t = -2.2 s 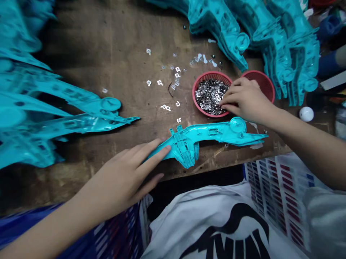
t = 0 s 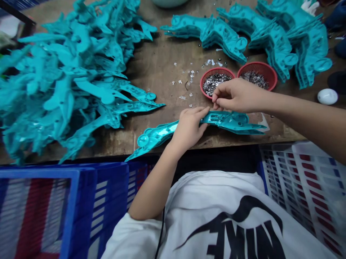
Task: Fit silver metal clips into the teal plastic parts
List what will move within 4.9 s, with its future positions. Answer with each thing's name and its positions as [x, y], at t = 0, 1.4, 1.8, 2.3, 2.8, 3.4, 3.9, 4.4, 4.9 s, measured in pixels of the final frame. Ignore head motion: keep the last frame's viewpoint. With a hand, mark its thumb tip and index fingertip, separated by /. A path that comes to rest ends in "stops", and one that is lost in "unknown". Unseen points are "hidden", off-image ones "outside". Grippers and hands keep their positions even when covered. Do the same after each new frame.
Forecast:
stack of teal plastic parts: [196, 124] [196, 126] [194, 127] [193, 126] [190, 127] [189, 126] stops
thin metal hand tool: hidden hidden hidden [222, 106] [213, 107] [216, 112] stops
left hand: [204, 123]/[212, 109] [212, 124]/[209, 113] [212, 124]/[209, 116] [212, 125]/[208, 116] [206, 123]/[205, 117] [203, 117]/[211, 113] [201, 116]/[210, 114] [200, 117]/[209, 110] [201, 117]/[211, 110]
right hand: [210, 104]/[209, 107] [226, 102]/[227, 103] [239, 99]/[238, 100] [233, 104]/[231, 103] [227, 110]/[223, 109] [223, 117]/[216, 114] stops

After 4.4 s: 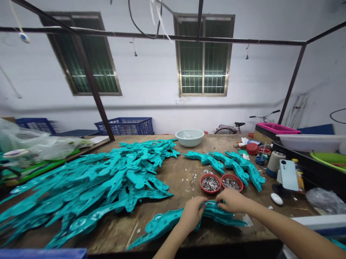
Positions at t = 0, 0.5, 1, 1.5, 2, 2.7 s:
thin metal hand tool: [214, 202] [215, 201] [221, 204] [224, 212] [233, 198] [224, 197]
left hand: [203, 206]/[209, 201] [204, 205]/[210, 200] [210, 215]/[212, 200] [206, 218]/[213, 203] [205, 214]/[211, 194] [206, 214]/[213, 206]
right hand: [221, 206]/[215, 205] [219, 203]/[215, 204] [219, 203]/[221, 205] [219, 203]/[225, 211] [225, 195]/[224, 197] [212, 197]/[215, 200]

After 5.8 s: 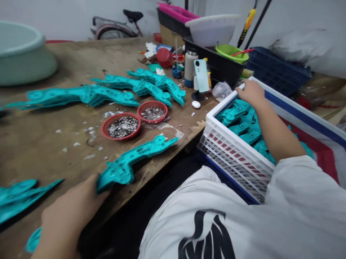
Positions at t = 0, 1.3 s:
stack of teal plastic parts: [115, 175] [65, 200]
white plastic crate with striped liner: [273, 147] [275, 132]
right hand: [236, 90]/[241, 84] [49, 170]/[0, 227]

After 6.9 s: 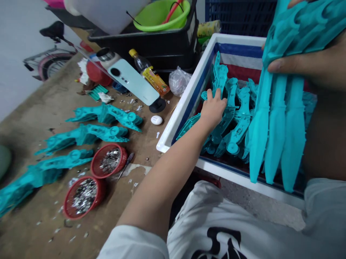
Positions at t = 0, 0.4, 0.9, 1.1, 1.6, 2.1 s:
stack of teal plastic parts: [289, 72] [290, 74] [260, 79] [250, 89] [235, 103] [231, 104]
left hand: [214, 108]/[224, 102] [216, 111]/[225, 102] [210, 111]/[222, 99] [209, 107]/[220, 92] [217, 109]/[217, 86] [213, 114]/[219, 89]
right hand: [278, 65]/outside [263, 75]/outside [245, 88]/[246, 62] unknown

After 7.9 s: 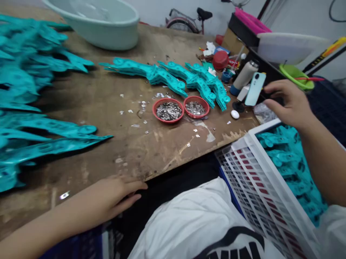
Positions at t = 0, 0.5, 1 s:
stack of teal plastic parts: [151, 73] [153, 75] [157, 78]
left hand: [134, 188]/[144, 190] [125, 199]/[136, 194] [132, 208]/[149, 192]
right hand: [259, 101]/[262, 94] [136, 63]/[140, 59] [160, 81]/[151, 79]

